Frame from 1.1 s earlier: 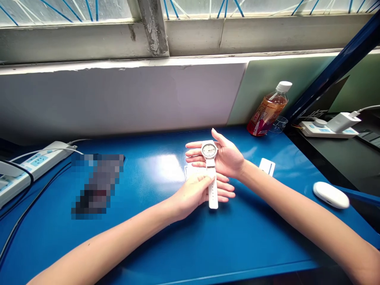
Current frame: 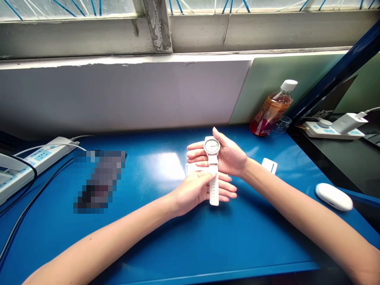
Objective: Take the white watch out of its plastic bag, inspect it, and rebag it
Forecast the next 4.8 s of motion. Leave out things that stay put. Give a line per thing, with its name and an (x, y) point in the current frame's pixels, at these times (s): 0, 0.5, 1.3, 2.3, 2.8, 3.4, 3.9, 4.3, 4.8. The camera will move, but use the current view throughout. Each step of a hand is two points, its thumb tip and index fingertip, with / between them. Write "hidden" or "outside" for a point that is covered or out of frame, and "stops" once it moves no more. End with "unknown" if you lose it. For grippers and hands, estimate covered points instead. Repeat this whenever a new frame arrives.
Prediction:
white wristwatch: (213, 160) (212, 161) (212, 161) (212, 159) (211, 160) (211, 160) (211, 159) (210, 159) (222, 152)
left hand: (222, 169)/(233, 182) (221, 170)/(230, 180) (221, 167)/(228, 177) (223, 170)/(230, 179) (220, 171)/(228, 180) (221, 170)/(228, 179) (219, 171)/(227, 179) stops
right hand: (211, 131)/(190, 147) (210, 132)/(189, 148) (205, 133)/(198, 141) (205, 148)/(191, 145) (208, 133)/(190, 145) (210, 131)/(191, 145) (211, 128)/(191, 145) (210, 134)/(191, 143) (219, 118)/(219, 127)

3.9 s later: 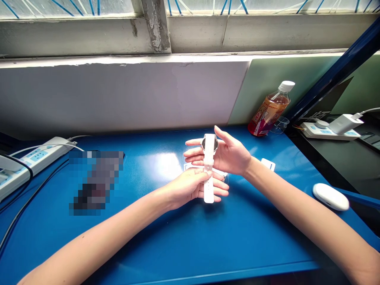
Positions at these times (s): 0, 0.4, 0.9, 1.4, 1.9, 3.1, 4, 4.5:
white wristwatch: (209, 160) (208, 160) (220, 152) (216, 137) (206, 153) (209, 155) (220, 169) (223, 166)
clear plastic bag with white label: (191, 167) (191, 167) (191, 167) (191, 167) (191, 167) (191, 167) (191, 167) (212, 180)
left hand: (217, 171)/(225, 179) (220, 171)/(225, 179) (215, 167)/(223, 181) (204, 156)/(217, 161) (221, 166)/(219, 174) (222, 168)/(222, 175) (207, 175)/(215, 170) (211, 191)/(216, 165)
right hand: (210, 128)/(189, 146) (208, 134)/(189, 143) (217, 119)/(217, 128) (219, 121)/(212, 119) (203, 140)/(195, 140) (212, 126)/(196, 135) (225, 168)/(222, 168) (232, 160)/(231, 163)

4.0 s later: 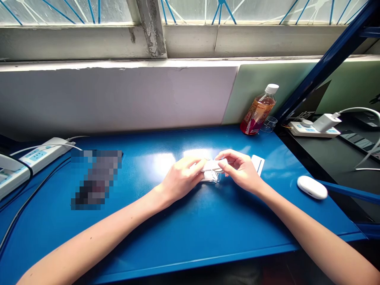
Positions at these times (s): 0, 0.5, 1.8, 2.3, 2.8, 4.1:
clear plastic bag with white label: (208, 176) (204, 174) (197, 174) stops
left hand: (201, 171)/(208, 166) (205, 185)/(209, 161) (194, 184)/(196, 164) stops
right hand: (217, 164)/(215, 164) (224, 156)/(224, 159) (221, 165)/(219, 163) (224, 170)/(218, 166) (226, 169)/(219, 169) (216, 172)/(214, 172)

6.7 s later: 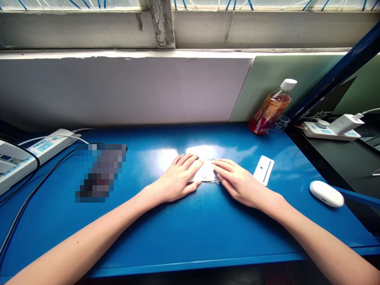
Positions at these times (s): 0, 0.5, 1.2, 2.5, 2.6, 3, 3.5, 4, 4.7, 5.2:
white wristwatch: (207, 169) (206, 170) hidden hidden hidden (221, 169) (219, 179) (217, 178) (213, 176) (212, 174)
clear plastic bag with white label: (204, 171) (205, 171) (203, 173) (207, 166) (207, 165) (220, 173) (218, 183) (219, 182) (214, 179) (213, 176)
left hand: (200, 182)/(204, 163) (200, 183)/(204, 163) (200, 182)/(205, 163) (197, 176)/(202, 158) (196, 174)/(200, 156) (194, 171)/(198, 153) (202, 197)/(210, 166) (202, 189)/(207, 169) (205, 200)/(206, 161) (206, 194)/(205, 160)
right hand: (219, 178)/(210, 170) (218, 179)/(209, 170) (212, 178)/(205, 172) (225, 165)/(219, 165) (226, 165)/(219, 165) (231, 159)/(228, 157) (223, 162)/(217, 162) (220, 178)/(214, 163) (225, 198)/(217, 158) (223, 196)/(216, 156)

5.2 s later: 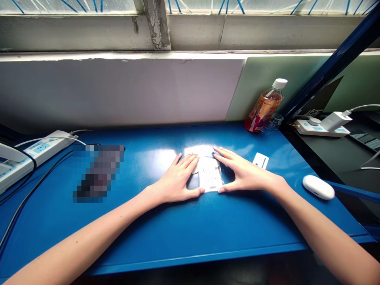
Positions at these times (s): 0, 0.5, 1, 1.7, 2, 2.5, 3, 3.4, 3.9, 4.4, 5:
clear plastic bag with white label: (210, 174) (209, 171) (210, 171) (209, 172) (210, 171) (209, 171) (209, 171) (209, 171) (208, 165) stops
right hand: (219, 192)/(213, 155) (219, 189)/(212, 153) (220, 189)/(211, 154) (221, 189)/(213, 154) (220, 190)/(213, 156) (220, 189)/(212, 157) (220, 189)/(212, 157) (220, 174)/(215, 157) (222, 167)/(216, 155) (221, 177)/(215, 153) (222, 180)/(215, 156)

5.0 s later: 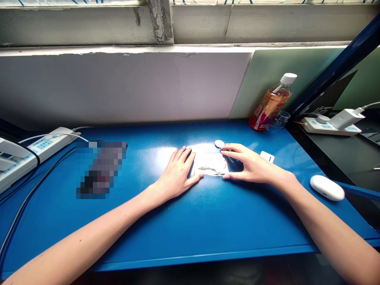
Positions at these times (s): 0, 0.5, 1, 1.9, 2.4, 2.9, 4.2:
left hand: (203, 176)/(198, 154) (204, 178)/(197, 154) (204, 180)/(196, 154) (203, 176)/(201, 160) (194, 169)/(198, 154) (203, 180)/(204, 159) (204, 180)/(200, 155)
right hand: (225, 178)/(218, 154) (225, 178)/(218, 155) (225, 177)/(219, 154) (226, 176)/(218, 159) (226, 161)/(222, 156) (222, 177)/(214, 161) (222, 181)/(214, 158)

